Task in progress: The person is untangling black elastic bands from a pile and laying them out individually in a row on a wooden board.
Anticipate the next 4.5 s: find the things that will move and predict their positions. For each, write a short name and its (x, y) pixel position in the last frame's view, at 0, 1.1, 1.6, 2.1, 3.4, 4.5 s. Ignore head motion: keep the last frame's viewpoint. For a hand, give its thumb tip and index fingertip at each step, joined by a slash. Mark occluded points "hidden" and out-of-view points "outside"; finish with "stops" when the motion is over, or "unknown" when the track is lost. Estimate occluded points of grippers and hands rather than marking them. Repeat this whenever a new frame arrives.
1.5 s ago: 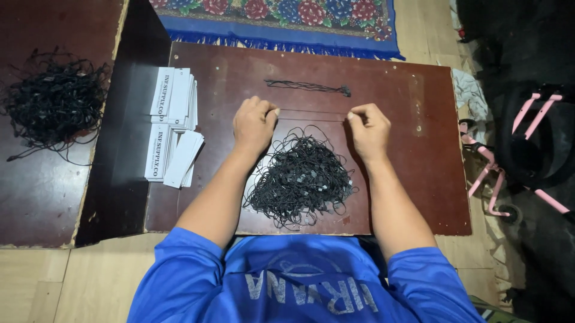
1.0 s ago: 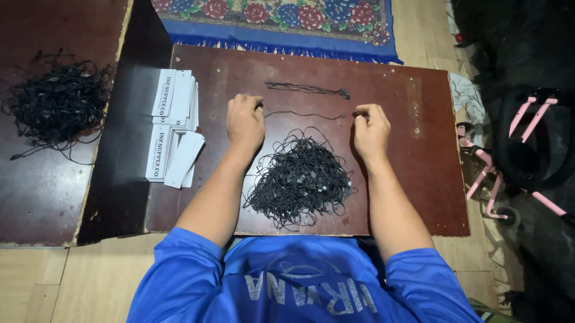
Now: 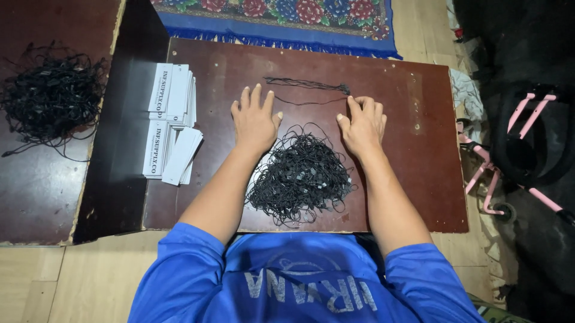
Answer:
black elastic band: hidden hidden hidden hidden (318, 136) (331, 114)
left hand: (279, 116)/(270, 95) (303, 122)/(292, 98) (302, 144)/(304, 138) (306, 157)/(308, 147) (312, 136)/(315, 135) (297, 123)/(299, 122)
right hand: (339, 118)/(349, 101) (324, 122)/(330, 102) (317, 149)/(319, 149) (325, 152)/(321, 147) (327, 134)/(326, 126) (370, 107)/(371, 106)

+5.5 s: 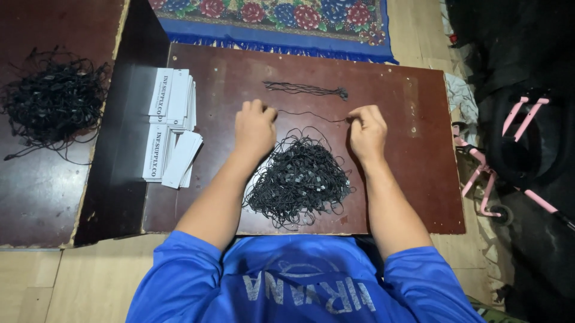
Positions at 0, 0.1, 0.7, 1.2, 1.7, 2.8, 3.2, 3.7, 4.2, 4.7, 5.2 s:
black elastic band: (313, 114) (313, 113) (313, 114) (312, 115) (309, 99) hidden hidden hidden hidden hidden hidden
left hand: (271, 123)/(274, 117) (276, 127)/(277, 116) (279, 130)/(277, 114) (293, 129)/(274, 108) (297, 121)/(271, 91) (281, 115)/(287, 107) (304, 151)/(308, 146) (318, 157)/(322, 140) (318, 158)/(319, 136) (310, 142)/(308, 141) (319, 158)/(324, 144)
right hand: (358, 120)/(350, 115) (356, 120)/(347, 118) (354, 123)/(348, 121) (350, 125)/(349, 121) (332, 123)/(348, 104) (323, 143)/(321, 142) (312, 168)/(311, 160) (323, 145)/(319, 138) (318, 141)/(320, 138) (321, 143)/(321, 134) (323, 137)/(323, 130)

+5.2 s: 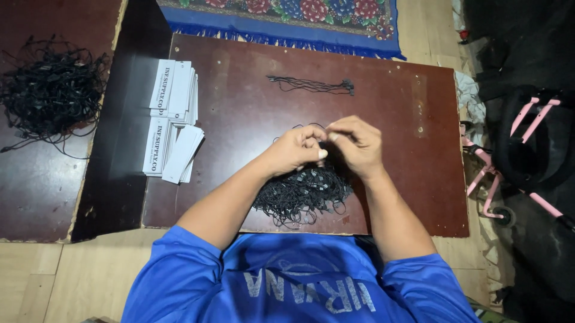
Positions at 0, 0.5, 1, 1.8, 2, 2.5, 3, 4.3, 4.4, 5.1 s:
black elastic band: (326, 137) (346, 129) (315, 113) (313, 111) (313, 107) (315, 105) (316, 93) hidden hidden hidden
black elastic band: hidden hidden hidden hidden hidden hidden hidden hidden (309, 145) (340, 132)
left hand: (324, 155)/(329, 141) (318, 156)/(323, 157) (286, 108)/(276, 111) (275, 117)/(274, 110) (275, 116)/(274, 107) (287, 116)/(288, 103) (301, 123)/(287, 93) (297, 128)/(302, 125) (302, 130)/(307, 125) (318, 153)/(322, 151)
right hand: (328, 134)/(329, 127) (380, 106)/(378, 100) (349, 115)/(349, 109) (356, 122)/(350, 120) (357, 121)/(352, 116) (347, 121)/(353, 108) (341, 120)/(353, 102) (306, 161)/(309, 162) (312, 153)/(313, 156) (368, 110)/(371, 110)

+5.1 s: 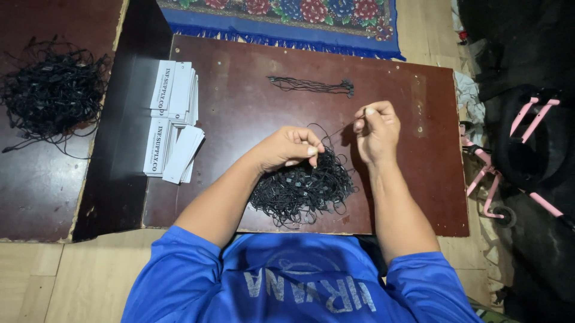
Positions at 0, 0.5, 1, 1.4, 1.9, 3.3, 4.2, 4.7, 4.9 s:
black elastic band: (339, 132) (335, 131) (313, 112) (312, 110) (312, 107) hidden hidden hidden hidden
black elastic band: hidden hidden hidden hidden hidden hidden hidden (318, 141) (337, 134)
left hand: (318, 152)/(321, 150) (318, 152)/(318, 151) (277, 109)/(270, 110) (275, 107)/(269, 108) (271, 111)/(270, 113) (284, 107)/(271, 81) (282, 108)/(288, 102) (312, 141)/(321, 138) (320, 154)/(324, 156)
right hand: (367, 109)/(370, 110) (360, 111)/(363, 105) (353, 114)/(353, 111) (351, 114)/(351, 110) (358, 117)/(352, 112) (317, 144)/(314, 139) (301, 163)/(300, 160) (321, 138)/(319, 135) (358, 112)/(357, 109)

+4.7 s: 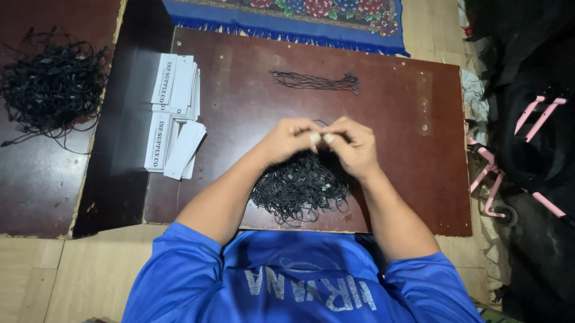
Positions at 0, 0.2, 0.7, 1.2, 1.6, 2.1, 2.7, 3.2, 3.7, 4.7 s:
black elastic band: (322, 138) (341, 131) (323, 107) (319, 108) (320, 104) (318, 90) hidden hidden hidden hidden
left hand: (316, 138)/(325, 135) (324, 151)/(328, 153) (288, 102)/(285, 100) (271, 110)/(270, 107) (287, 116)/(278, 96) (294, 108)/(277, 82) (294, 107)/(295, 92) (303, 112)/(297, 92) (296, 95)/(296, 65) (291, 80)/(283, 79)
right hand: (325, 135)/(323, 131) (363, 109)/(362, 105) (361, 108)/(360, 103) (369, 112)/(364, 106) (360, 116)/(358, 109) (349, 114)/(359, 98) (349, 115)/(353, 105) (342, 113)/(345, 99) (340, 96)/(334, 64) (346, 89)/(348, 79)

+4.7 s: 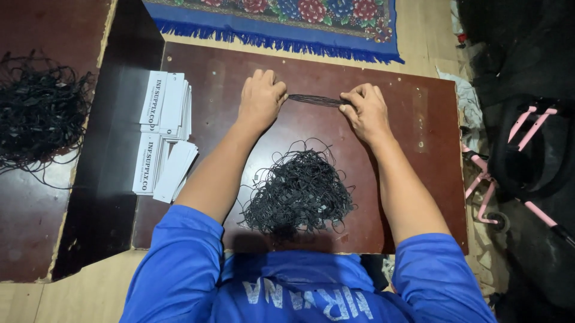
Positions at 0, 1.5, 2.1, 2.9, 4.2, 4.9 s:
black elastic band: hidden hidden (311, 161) (319, 123) (313, 114) (313, 114)
left hand: (286, 97)/(277, 97) (298, 186)/(293, 185) (309, 159)/(304, 146) (283, 116)/(276, 116) (264, 122)/(264, 110) (271, 130)/(270, 119)
right hand: (342, 106)/(343, 96) (338, 140)/(335, 136) (313, 165)/(312, 155) (357, 127)/(357, 125) (357, 133)/(356, 124) (347, 136)/(352, 124)

